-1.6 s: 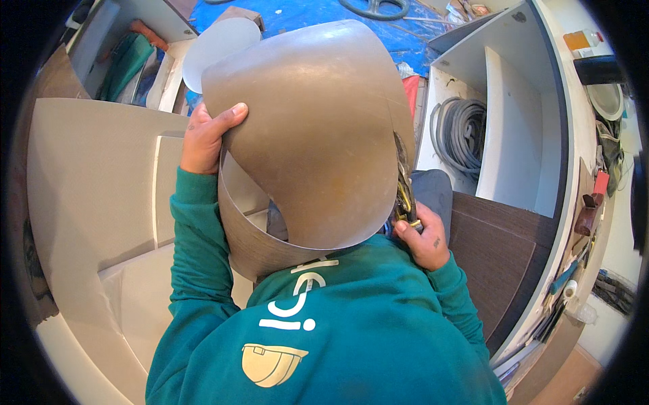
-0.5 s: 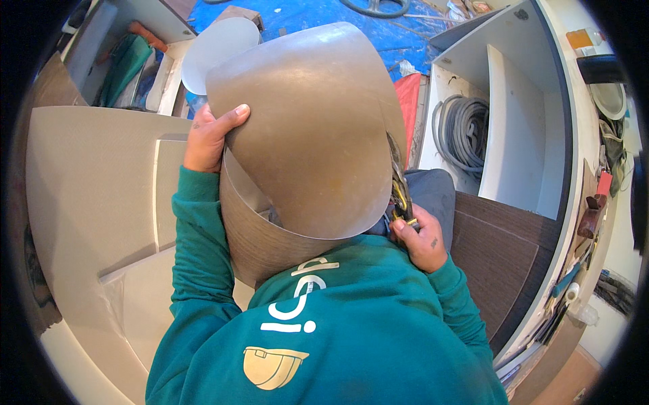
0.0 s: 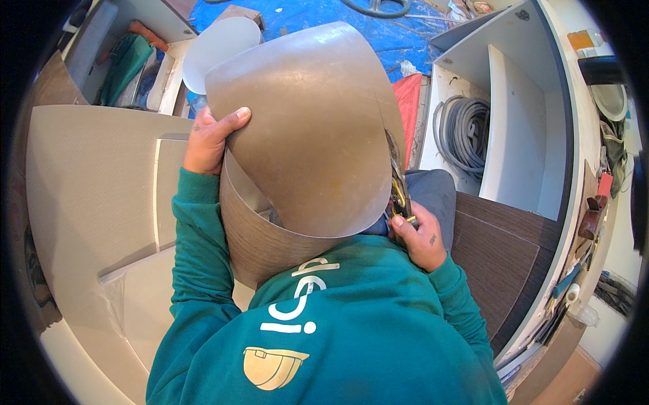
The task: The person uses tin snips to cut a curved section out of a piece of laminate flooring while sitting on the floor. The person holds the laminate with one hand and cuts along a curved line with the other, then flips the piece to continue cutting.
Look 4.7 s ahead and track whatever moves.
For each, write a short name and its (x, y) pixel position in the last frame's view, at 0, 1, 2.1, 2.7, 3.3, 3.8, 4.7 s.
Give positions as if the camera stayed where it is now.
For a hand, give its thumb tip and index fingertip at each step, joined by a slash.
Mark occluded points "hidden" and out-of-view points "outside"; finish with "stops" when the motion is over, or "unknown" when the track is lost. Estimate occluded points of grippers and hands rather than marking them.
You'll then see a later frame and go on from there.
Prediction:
left hand: (245, 110)/(246, 95) (241, 110)/(241, 92) (230, 118)/(230, 93) (227, 121)/(224, 94) stops

